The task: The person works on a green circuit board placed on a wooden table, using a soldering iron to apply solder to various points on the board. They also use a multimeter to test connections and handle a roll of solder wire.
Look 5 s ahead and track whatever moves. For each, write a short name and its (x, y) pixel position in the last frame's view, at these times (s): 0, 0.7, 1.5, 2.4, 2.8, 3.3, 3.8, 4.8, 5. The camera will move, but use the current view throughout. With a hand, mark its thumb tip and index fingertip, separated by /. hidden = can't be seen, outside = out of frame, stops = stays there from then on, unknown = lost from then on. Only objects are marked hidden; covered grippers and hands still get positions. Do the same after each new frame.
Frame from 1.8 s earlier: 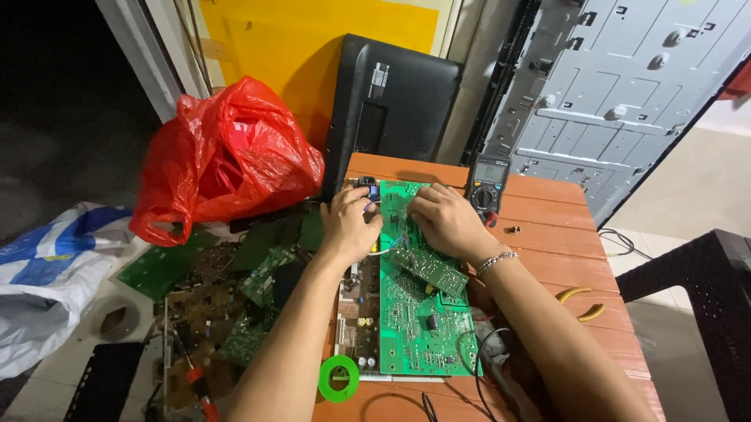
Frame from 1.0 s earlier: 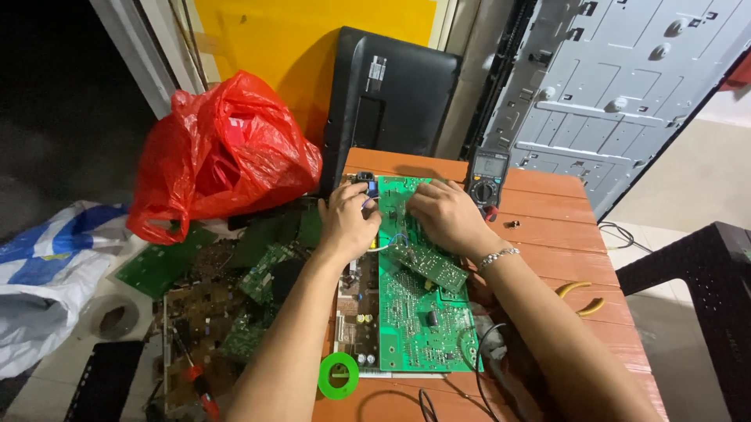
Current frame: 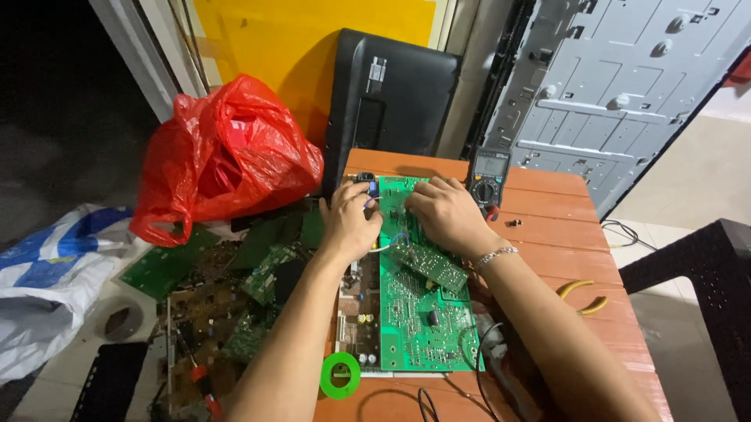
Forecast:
orange-handled paintbrush: hidden hidden hidden hidden hidden (534, 290) (534, 302) (418, 165) (432, 165)
flat metal cutter blade: hidden hidden hidden hidden hidden (598, 239) (565, 263) stops
right hand: (410, 204)/(416, 207) (412, 204)/(420, 208) (412, 207)/(418, 205) (413, 208)/(417, 206) (414, 212)/(419, 210) (572, 227)/(568, 214) (529, 293)/(533, 289) (414, 177)/(421, 173) (440, 174)/(446, 177)

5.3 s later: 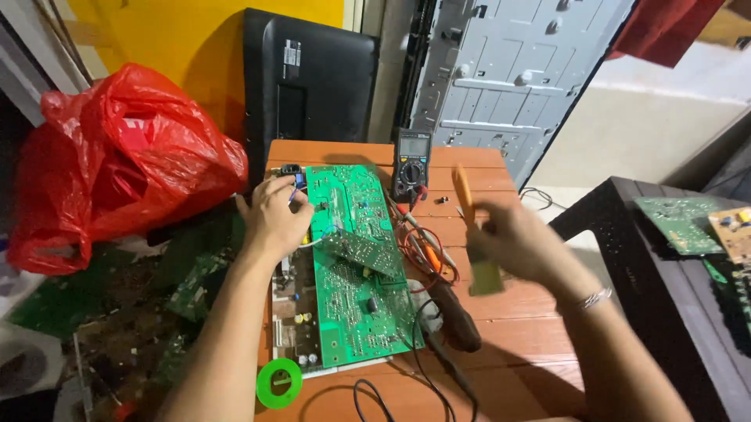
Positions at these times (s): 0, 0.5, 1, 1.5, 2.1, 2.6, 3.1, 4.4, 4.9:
orange-handled paintbrush: (475, 237) (465, 238) (458, 233) stops
left hand: (306, 204)/(304, 204) (314, 199)/(307, 201) (311, 201)/(308, 200) (315, 202)/(307, 199) (313, 192)/(307, 187) (314, 203)/(302, 194) (332, 207)/(319, 196) (324, 213)/(315, 182) (322, 208)/(327, 197)
right hand: (468, 235)/(471, 220) (438, 256)/(446, 254) (430, 257)/(423, 248) (430, 260)/(408, 240) (430, 266)/(408, 245) (442, 244)/(435, 228) (360, 194)/(361, 186) (359, 203)/(349, 199) (351, 209)/(343, 201)

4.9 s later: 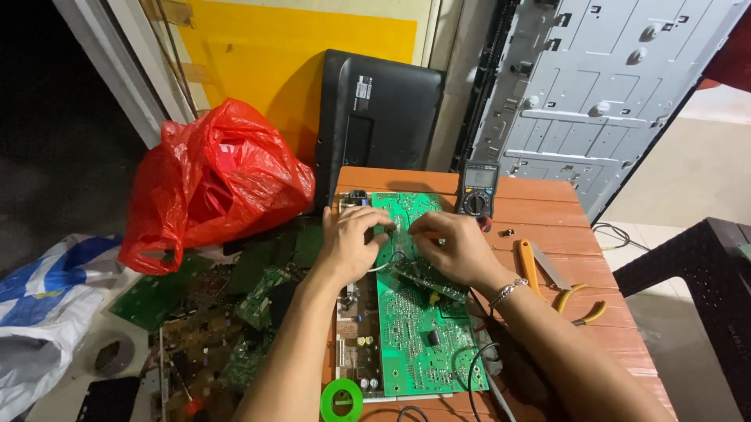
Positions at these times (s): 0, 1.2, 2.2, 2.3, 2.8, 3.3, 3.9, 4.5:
flat metal cutter blade: (550, 267) (550, 267) (550, 267) (550, 267) (550, 267) (550, 267) (547, 256) (485, 217)
left hand: (388, 236)/(393, 226) (394, 235)/(388, 228) (380, 232)/(382, 229) (381, 232)/(382, 229) (382, 232)/(383, 229) (392, 226)/(383, 214) (394, 225)/(374, 228) (397, 217)/(379, 215)
right hand: (418, 240)/(411, 233) (431, 214)/(421, 210) (422, 234)/(415, 229) (422, 233)/(415, 226) (420, 233)/(414, 227) (544, 231)/(535, 228) (548, 266)/(553, 259) (482, 224)/(477, 199)

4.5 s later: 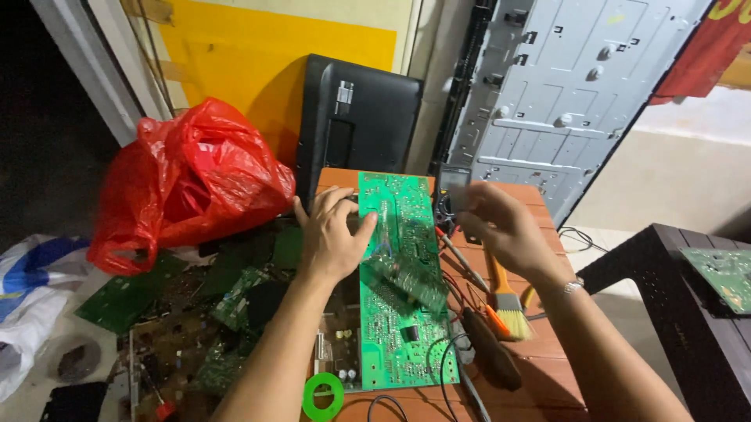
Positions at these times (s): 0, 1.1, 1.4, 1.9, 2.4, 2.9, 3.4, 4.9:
flat metal cutter blade: (460, 213) (392, 209) (392, 212) hidden hidden hidden hidden hidden
left hand: (378, 213)/(360, 211) (374, 214)/(360, 213) (374, 214)/(361, 212) (376, 213)/(363, 212) (375, 214)/(363, 212) (372, 228)/(357, 228) (371, 232)/(354, 233) (370, 232)/(354, 235)
right hand: (458, 220)/(453, 196) (405, 210)/(401, 211) (405, 206)/(403, 211) (405, 204)/(406, 212) (405, 206)/(402, 211) (403, 223)/(401, 223) (396, 221)/(392, 222) (397, 224)/(392, 221)

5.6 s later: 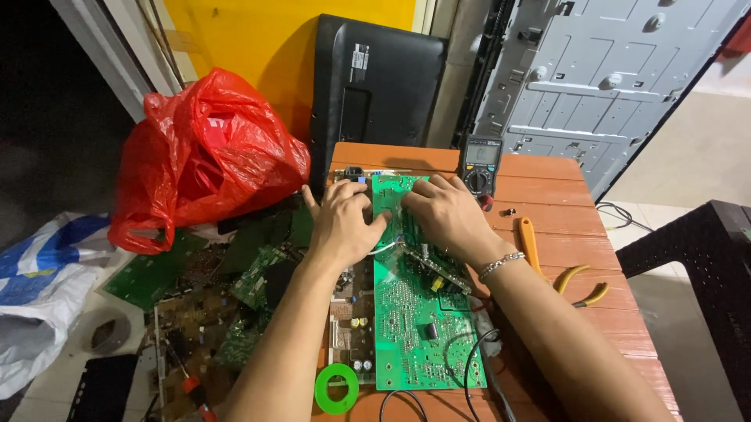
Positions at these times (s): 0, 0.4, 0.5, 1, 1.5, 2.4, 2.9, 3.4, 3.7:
right hand: (409, 206)/(413, 207) (405, 205)/(413, 208) (405, 206)/(413, 209) (407, 209)/(414, 209) (408, 205)/(413, 208) (406, 211)/(415, 212) (405, 204)/(414, 207) (407, 209)/(415, 214) (465, 158)/(465, 158)

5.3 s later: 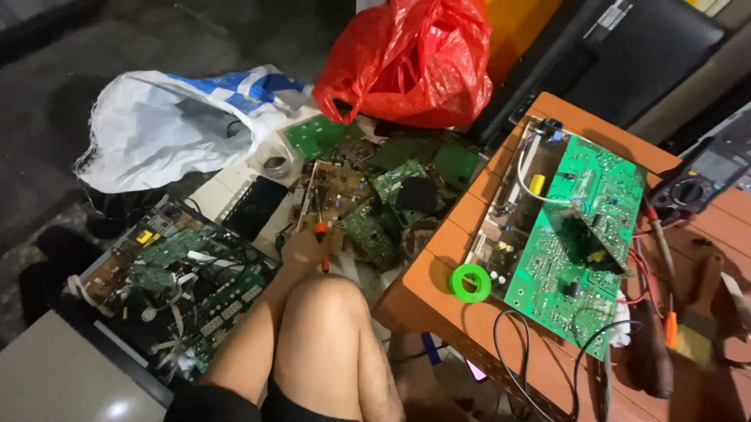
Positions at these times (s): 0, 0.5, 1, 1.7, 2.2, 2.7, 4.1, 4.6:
orange soldering iron: (320, 230) (328, 219) (410, 201) outside (636, 246) (638, 244) (658, 237) (657, 235)
green solder wire spool: (471, 282) (471, 282) (471, 282) (479, 270) (492, 281) (554, 248) (564, 151) (569, 158)
left hand: (329, 229)/(316, 252) (338, 231)/(327, 234) (405, 249)/(411, 250) (514, 306)/(520, 251) (509, 306)/(532, 255) (579, 268)/(607, 218) (578, 156)/(600, 124) (575, 163)/(606, 132)

